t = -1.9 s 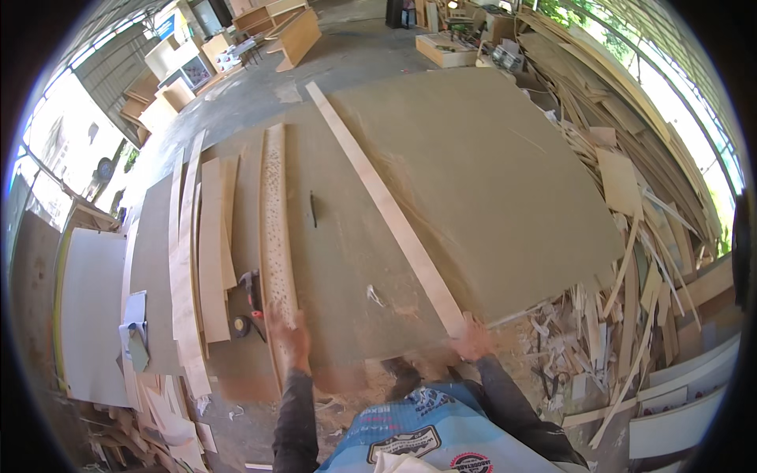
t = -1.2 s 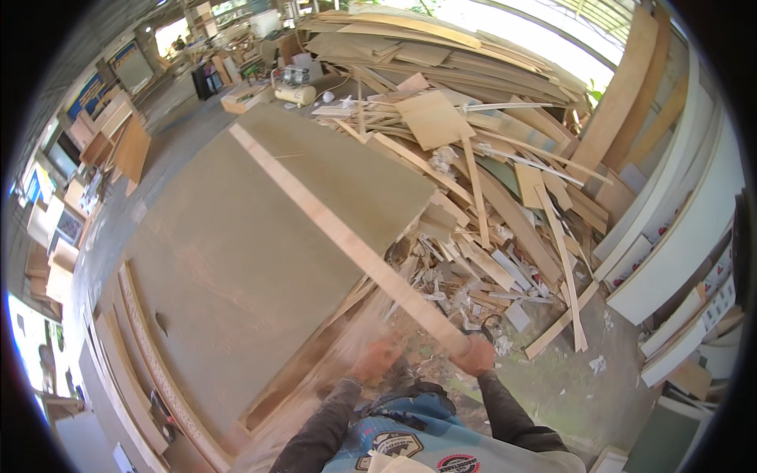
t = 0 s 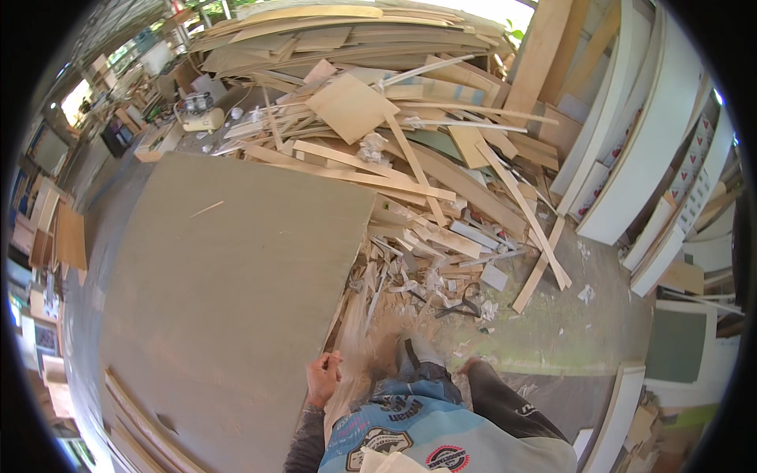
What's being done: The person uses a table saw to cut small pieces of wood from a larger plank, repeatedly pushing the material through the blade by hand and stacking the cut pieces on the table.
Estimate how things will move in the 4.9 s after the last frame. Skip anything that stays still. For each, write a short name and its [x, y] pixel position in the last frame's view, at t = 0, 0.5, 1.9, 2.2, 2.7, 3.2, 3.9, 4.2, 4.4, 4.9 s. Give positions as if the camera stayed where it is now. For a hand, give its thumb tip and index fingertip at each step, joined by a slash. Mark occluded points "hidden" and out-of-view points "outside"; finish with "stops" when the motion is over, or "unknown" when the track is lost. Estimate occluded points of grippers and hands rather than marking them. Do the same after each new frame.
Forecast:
rectangular plywood push board: [470, 145] [470, 145] [475, 147] [476, 157] [355, 352] [237, 456] [217, 469] [204, 466] [213, 468] outside
left hand: [336, 357]/[340, 363] [370, 217]/[352, 196] [363, 229]/[349, 214] [397, 238]/[374, 226] [429, 454]/[431, 456] [438, 460]/[439, 457] outside outside outside outside
right hand: [452, 375]/[464, 366] [465, 293]/[467, 295] [499, 172]/[496, 174] [508, 199]/[501, 196] [414, 316]/[399, 311] [256, 409]/[249, 404] [244, 420]/[241, 413] [238, 417]/[237, 409] [256, 418]/[259, 408] [291, 445]/[293, 433]

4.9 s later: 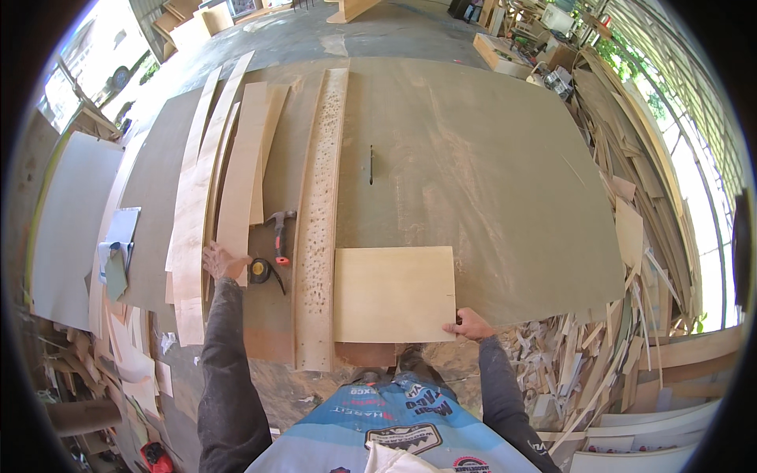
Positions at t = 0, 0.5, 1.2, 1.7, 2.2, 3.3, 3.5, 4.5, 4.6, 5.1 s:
pale flat wood plank: [240, 177] [244, 156] [461, 232] [454, 238] [445, 231] stops
left hand: [246, 260]/[213, 245] [247, 262]/[214, 238] [384, 263]/[392, 214] [384, 260]/[350, 222] [363, 268]/[353, 261] [373, 263]/[367, 245] [371, 264]/[366, 246] [453, 333]/[464, 300] [453, 328]/[460, 295] [453, 324]/[461, 291]
right hand: [442, 327]/[444, 321] [435, 316]/[445, 314] [481, 237]/[479, 234] [475, 245]/[474, 244] [457, 231]/[456, 233] [468, 241]/[452, 211] [467, 247]/[453, 217] [466, 251]/[445, 218] [468, 248]/[446, 219] [462, 252]/[446, 221]

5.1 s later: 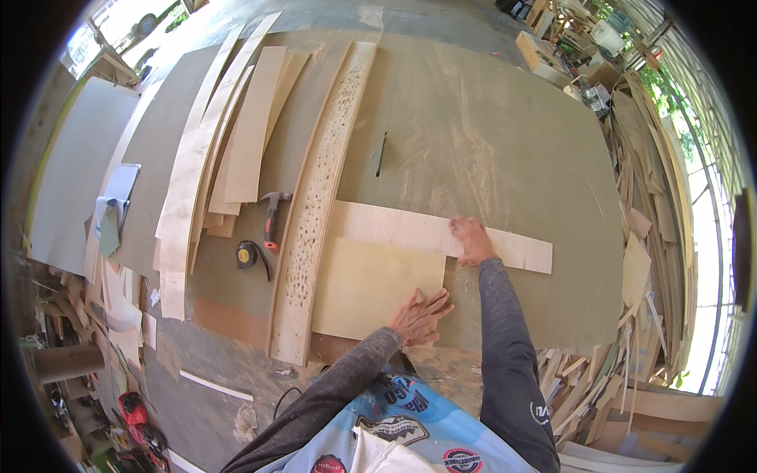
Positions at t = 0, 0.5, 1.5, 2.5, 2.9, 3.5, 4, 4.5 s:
rectangular plywood push board: [378, 291] [383, 291] [376, 291] [380, 272] [383, 256] [385, 235] [389, 219] [386, 242]
pale flat wood plank: [446, 234] [445, 234] [444, 234] [450, 217] [450, 203] [454, 185] [455, 172] [472, 172]
left hand: [436, 336]/[451, 304] [366, 255]/[370, 227] [339, 245]/[340, 205] [335, 230]/[347, 183] [337, 215]/[350, 169] [340, 194]/[354, 157] [343, 178]/[356, 138] [342, 201]/[355, 163]
right hand: [462, 262]/[451, 226] [442, 245]/[445, 225] [371, 347]/[382, 316] [374, 324]/[383, 300] [376, 308]/[383, 285] [377, 284]/[385, 263] [378, 268]/[386, 246] [377, 294]/[386, 270]

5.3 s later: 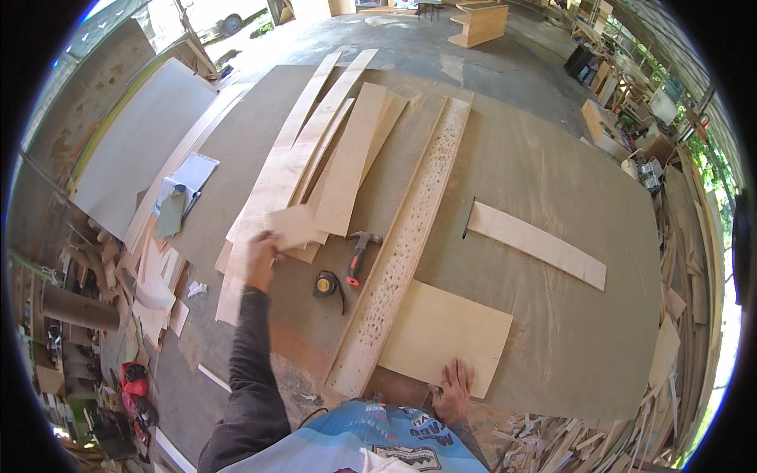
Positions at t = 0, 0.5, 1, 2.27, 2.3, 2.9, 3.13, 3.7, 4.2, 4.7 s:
rectangular plywood push board: [447, 338] [446, 339] [446, 339] [441, 341] [440, 339] [428, 336] [428, 336] [435, 334] [435, 332] [447, 309]
pale flat wood plank: [539, 245] [539, 245] [538, 247] [498, 294] [498, 293] [496, 292] [506, 295] [514, 300] [510, 291] [515, 267]
small cut wood piece: [296, 226] [217, 201] stops
left hand: [279, 231]/[281, 236] [294, 221]/[296, 221] [325, 318]/[323, 311] [406, 379]/[427, 329] [405, 376]/[426, 327] [399, 293]/[421, 247] [405, 293]/[430, 254] [403, 287]/[427, 247] [406, 286]/[428, 244] [414, 264]/[434, 223]
right hand: [430, 388]/[444, 369] [469, 362]/[471, 354] [535, 261]/[540, 233] [487, 297]/[487, 284] [486, 296]/[486, 283] [475, 290]/[475, 277] [483, 296]/[484, 282] [423, 388]/[447, 364] [428, 381]/[445, 362] [438, 356]/[452, 338]

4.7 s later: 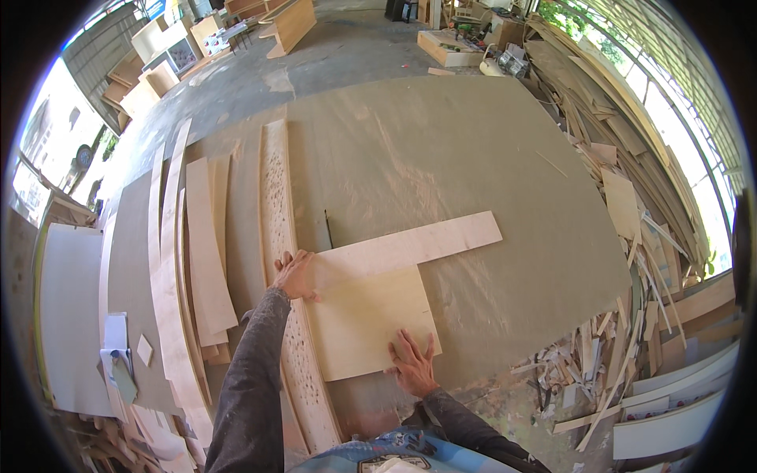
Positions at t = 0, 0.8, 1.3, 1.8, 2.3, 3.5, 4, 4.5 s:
rectangular plywood push board: [371, 323] [362, 293] [368, 305] [378, 353] stops
pale flat wood plank: [406, 248] [402, 219] [409, 212] [409, 212] [407, 212] [398, 280] [393, 283] [400, 282]
small cut wood piece: hidden hidden [319, 254] [325, 302] [148, 326] [143, 333] stops
left hand: [315, 303]/[310, 255] [309, 273]/[304, 227] [312, 285]/[310, 240] [312, 303]/[313, 291] [139, 339]/[139, 337] [393, 409]/[395, 370] [383, 404]/[389, 377] [335, 322]/[325, 281]
right hand: [389, 370]/[390, 347] [378, 341]/[380, 316] [383, 354]/[384, 329] [407, 382]/[407, 363] [426, 225]/[423, 195] [437, 290]/[417, 266] [412, 285]/[396, 269] [397, 363]/[394, 344]

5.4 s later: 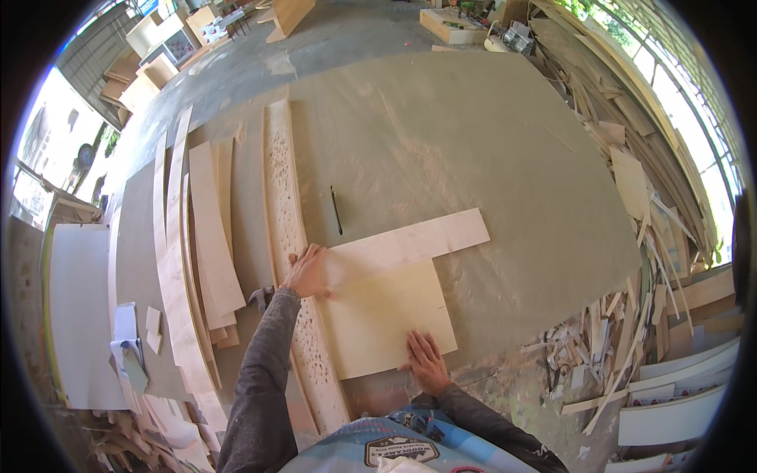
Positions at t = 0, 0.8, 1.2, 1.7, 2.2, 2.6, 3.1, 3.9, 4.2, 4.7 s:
rectangular plywood push board: hidden [376, 282] [375, 265] [381, 290] [387, 329] stops
pale flat wood plank: [405, 246] [398, 209] [404, 194] [402, 190] [402, 190] [395, 192] [406, 191] [399, 256] [396, 255] [388, 258]
small cut wood piece: hidden hidden [324, 215] [328, 238] [331, 281] [167, 316] [162, 334] stops
left hand: [330, 301]/[324, 251] [324, 266]/[317, 218] [322, 249]/[317, 202] [323, 271]/[319, 224] [319, 284]/[317, 275] [164, 335]/[167, 331] [247, 352]/[238, 348] [398, 382]/[396, 343] stops

